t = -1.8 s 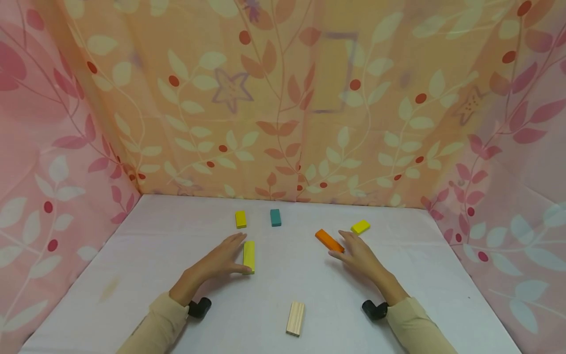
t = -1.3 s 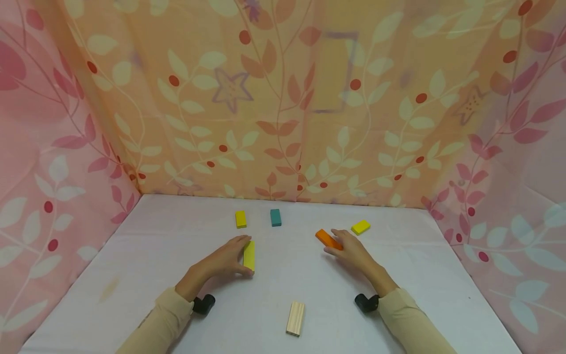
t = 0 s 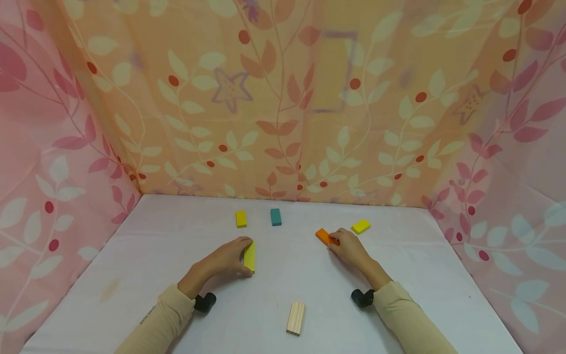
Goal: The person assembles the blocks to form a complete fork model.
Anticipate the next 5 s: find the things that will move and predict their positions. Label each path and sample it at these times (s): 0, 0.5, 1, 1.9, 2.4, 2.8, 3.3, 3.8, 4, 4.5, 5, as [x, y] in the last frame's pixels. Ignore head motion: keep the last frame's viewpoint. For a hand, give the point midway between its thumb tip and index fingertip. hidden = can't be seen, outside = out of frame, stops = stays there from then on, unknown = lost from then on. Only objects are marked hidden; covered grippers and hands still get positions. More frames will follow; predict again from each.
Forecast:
long light-yellow block: [251, 256] [255, 254] [269, 251] [298, 252] [306, 256] stops
long orange block: [328, 240] [328, 239] [327, 239] [327, 240] [327, 239] [327, 239] [327, 239] [327, 239] [327, 239] [326, 238] [316, 235]

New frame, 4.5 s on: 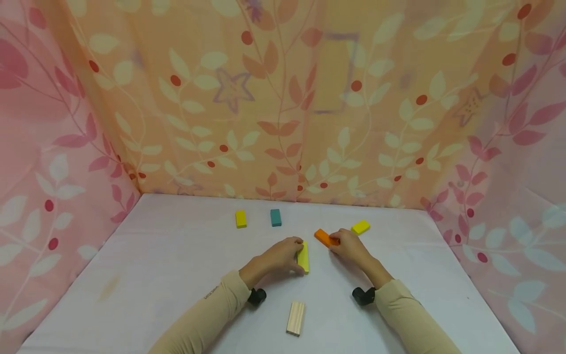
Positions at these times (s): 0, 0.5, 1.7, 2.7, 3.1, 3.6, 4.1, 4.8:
long orange block: [326, 239] [316, 235] [301, 237] stops
right hand: [329, 244] [319, 239] [304, 240] [304, 240] [304, 240] [305, 241] [312, 241] [318, 255]

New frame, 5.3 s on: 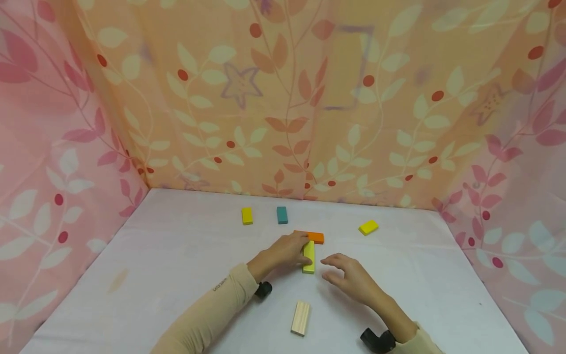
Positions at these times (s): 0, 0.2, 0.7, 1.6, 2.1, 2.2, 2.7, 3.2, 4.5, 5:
natural wood block: [301, 319] [301, 319] [301, 319] [299, 319] [300, 318] [300, 318] [301, 316] [303, 307] [308, 283] [308, 283]
right hand: [321, 271] [320, 273] [306, 294] [298, 326] [297, 325] [297, 325] [298, 323] [302, 315] [306, 291] [306, 292]

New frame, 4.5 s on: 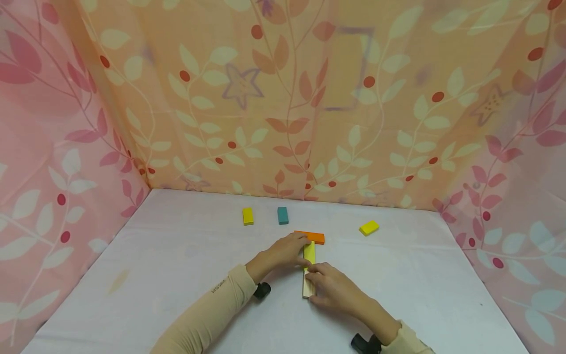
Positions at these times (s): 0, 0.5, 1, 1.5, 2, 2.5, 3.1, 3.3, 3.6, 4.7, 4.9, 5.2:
right hand: [307, 291] [306, 292] [306, 290] [307, 291] [307, 291] [308, 292] [316, 283] [322, 273] [337, 248] [368, 224] stops

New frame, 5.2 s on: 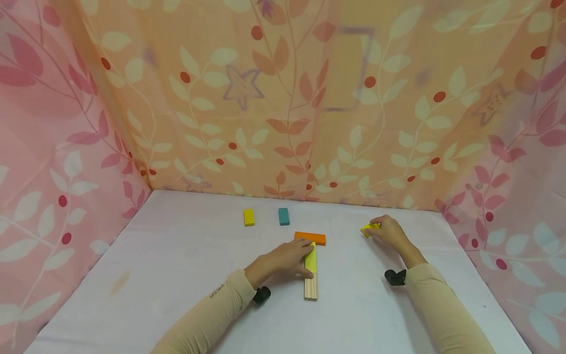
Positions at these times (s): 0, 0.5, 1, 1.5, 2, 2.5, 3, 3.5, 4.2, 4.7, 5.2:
short yellow block: [370, 229] [369, 229] [369, 229] [368, 229] [362, 225] [351, 219] [334, 220] [326, 224] stops
right hand: [368, 229] [368, 231] [368, 231] [367, 231] [359, 226] [348, 221] [331, 222] [321, 226] stops

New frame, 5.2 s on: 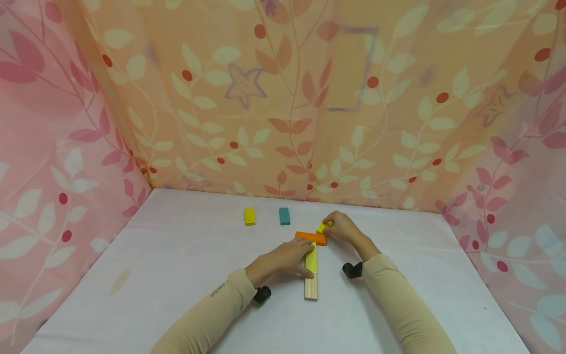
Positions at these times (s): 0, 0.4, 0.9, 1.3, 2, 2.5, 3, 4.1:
right hand: [322, 229] [322, 229] [312, 215] [300, 212] [288, 212] [282, 216] stops

